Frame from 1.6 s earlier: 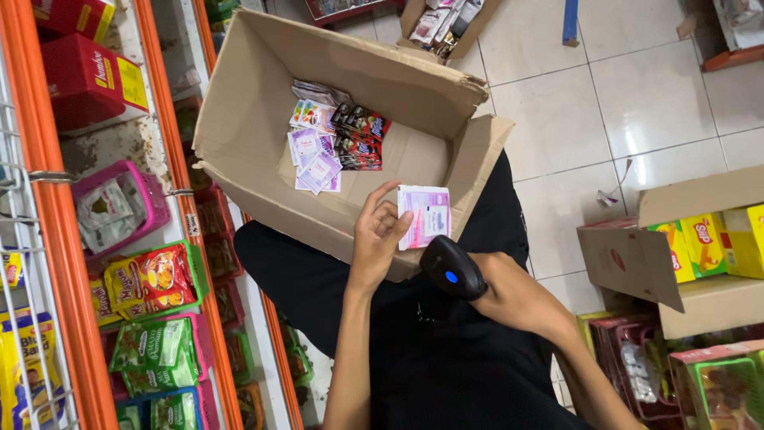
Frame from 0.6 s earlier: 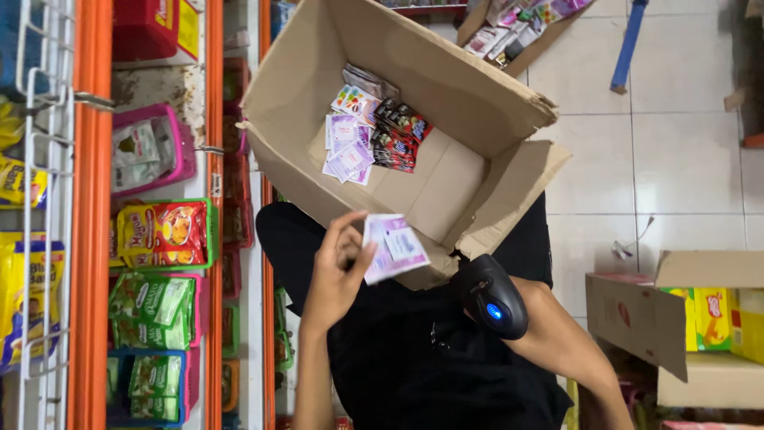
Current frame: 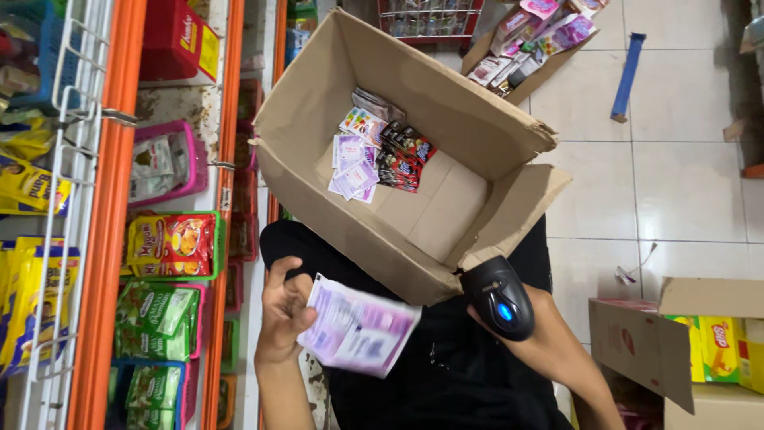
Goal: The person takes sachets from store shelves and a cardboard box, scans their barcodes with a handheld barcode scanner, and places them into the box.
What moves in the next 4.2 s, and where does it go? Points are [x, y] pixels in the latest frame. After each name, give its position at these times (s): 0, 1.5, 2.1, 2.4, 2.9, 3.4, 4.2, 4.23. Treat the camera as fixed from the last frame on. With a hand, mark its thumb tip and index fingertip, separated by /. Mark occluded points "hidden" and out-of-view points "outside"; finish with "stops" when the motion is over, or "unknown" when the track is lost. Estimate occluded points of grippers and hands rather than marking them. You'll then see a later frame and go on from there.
black handheld barcode scanner: [498, 299] [327, 238] hidden hidden hidden hidden [378, 266] [407, 260]
purple Nutrijell sachet: [358, 326] [224, 294] hidden hidden hidden hidden hidden hidden
left hand: [315, 312]/[302, 257] [238, 403]/[236, 352] unknown
right hand: [473, 316]/[484, 307] [290, 290]/[304, 270] unknown

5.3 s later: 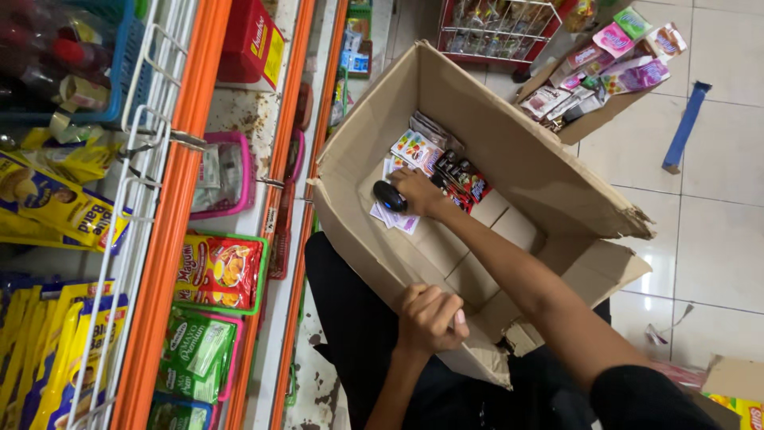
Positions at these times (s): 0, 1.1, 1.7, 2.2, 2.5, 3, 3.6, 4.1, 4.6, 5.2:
black handheld barcode scanner: [389, 196] [393, 191] [448, 162] [471, 208] [485, 210] [554, 261] [594, 394] outside outside outside
large open cardboard box: [466, 209] [464, 213] [466, 222] [479, 245] [493, 253] [511, 282] stops
purple Nutrijell sachet: [396, 171] [401, 165] [446, 200] [467, 241] [471, 247] [498, 309] [511, 355] [536, 353] [491, 339] [499, 349]
left hand: [459, 310]/[454, 306] [459, 315]/[455, 311] [464, 314]/[457, 310] [463, 319]/[458, 315] [462, 324]/[458, 320] [485, 330]/[465, 286] [490, 372]/[497, 365] [508, 415]/[468, 327] [488, 378]/[468, 309] [487, 383]/[490, 326]
right hand: [401, 210]/[392, 190] [403, 216]/[406, 177] [447, 197]/[439, 183] [466, 249]/[473, 226] [481, 236]/[488, 220] [515, 296]/[527, 267] [541, 390]/[552, 374] [546, 403]/[560, 401] outside/[540, 405] outside

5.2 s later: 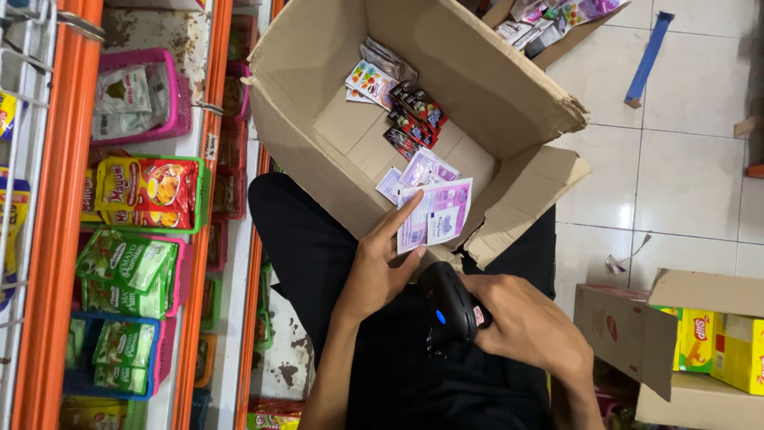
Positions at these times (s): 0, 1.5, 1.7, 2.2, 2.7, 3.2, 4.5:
black handheld barcode scanner: [451, 301] [519, 233] [526, 229] [508, 228] [505, 230] [504, 225] hidden
purple Nutrijell sachet: [433, 215] [413, 269] [391, 230] [418, 302] [413, 244] [426, 257] hidden
left hand: [424, 249]/[421, 190] [384, 260]/[356, 227] [386, 250]/[359, 226] [392, 260]/[366, 239] [391, 244]/[378, 234] [404, 223]/[386, 212] unknown
right hand: [475, 322]/[459, 298] [473, 242]/[477, 220] [475, 236]/[481, 225] [464, 236]/[469, 232] [462, 241]/[467, 236] [451, 257]/[467, 241] unknown

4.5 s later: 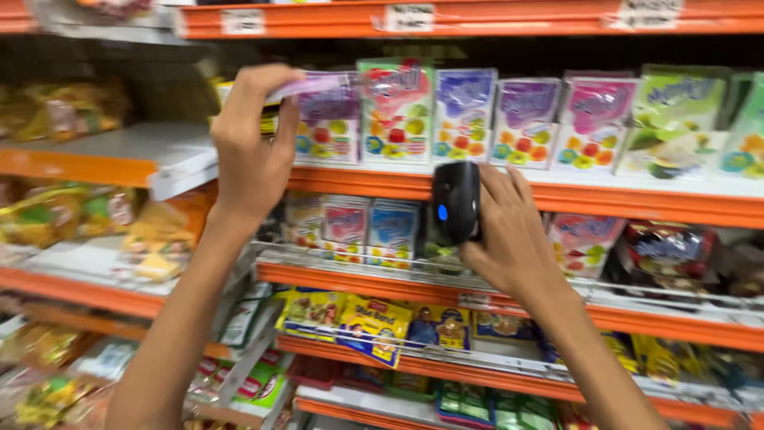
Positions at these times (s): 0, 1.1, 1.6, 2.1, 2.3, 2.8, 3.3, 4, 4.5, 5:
black handheld barcode scanner: [456, 203] [441, 222] [446, 230] outside hidden hidden outside hidden hidden outside
purple Nutrijell sachet: [308, 86] [327, 136] [334, 151] hidden hidden hidden hidden hidden hidden hidden
left hand: [294, 96]/[291, 75] [351, 154]/[334, 145] [351, 165]/[337, 152] outside unknown
right hand: [462, 236]/[466, 176] [444, 252]/[449, 198] [441, 257]/[449, 204] outside unknown

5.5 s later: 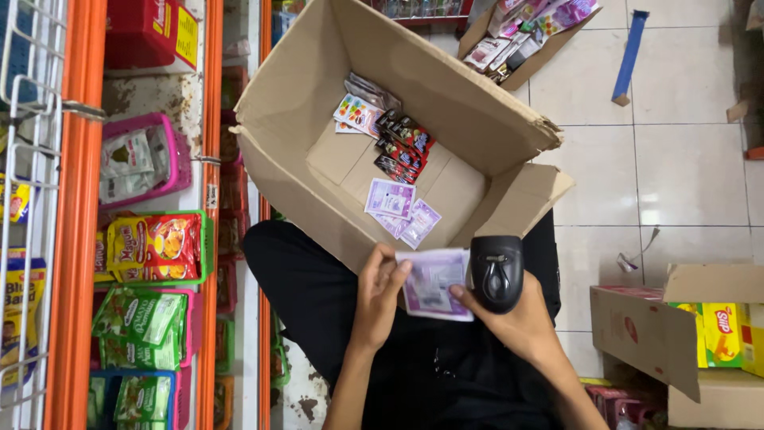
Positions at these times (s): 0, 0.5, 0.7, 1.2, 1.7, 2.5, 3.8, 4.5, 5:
black handheld barcode scanner: [497, 272] [500, 270] [516, 263] [506, 264] [496, 266] [501, 254] hidden hidden hidden
purple Nutrijell sachet: [434, 284] [425, 311] [419, 270] [419, 251] [384, 216] [396, 235] hidden hidden hidden
left hand: [406, 261]/[407, 262] [406, 303]/[403, 317] [385, 281]/[375, 285] [382, 266]/[383, 269] [397, 246]/[385, 229] [393, 227]/[397, 213] unknown
right hand: [455, 291]/[476, 292] [459, 293]/[466, 283] [470, 279]/[474, 266] [459, 283]/[463, 251] [454, 285]/[456, 265] [460, 269]/[464, 254] unknown

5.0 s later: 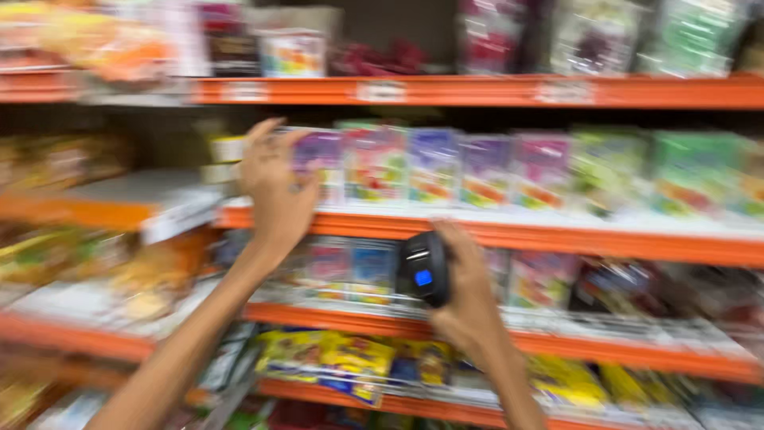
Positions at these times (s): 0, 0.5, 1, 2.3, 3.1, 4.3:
black handheld barcode scanner: [423, 269] outside hidden outside outside outside
left hand: [317, 167]/[309, 133] outside unknown
right hand: [422, 293]/[435, 230] outside unknown

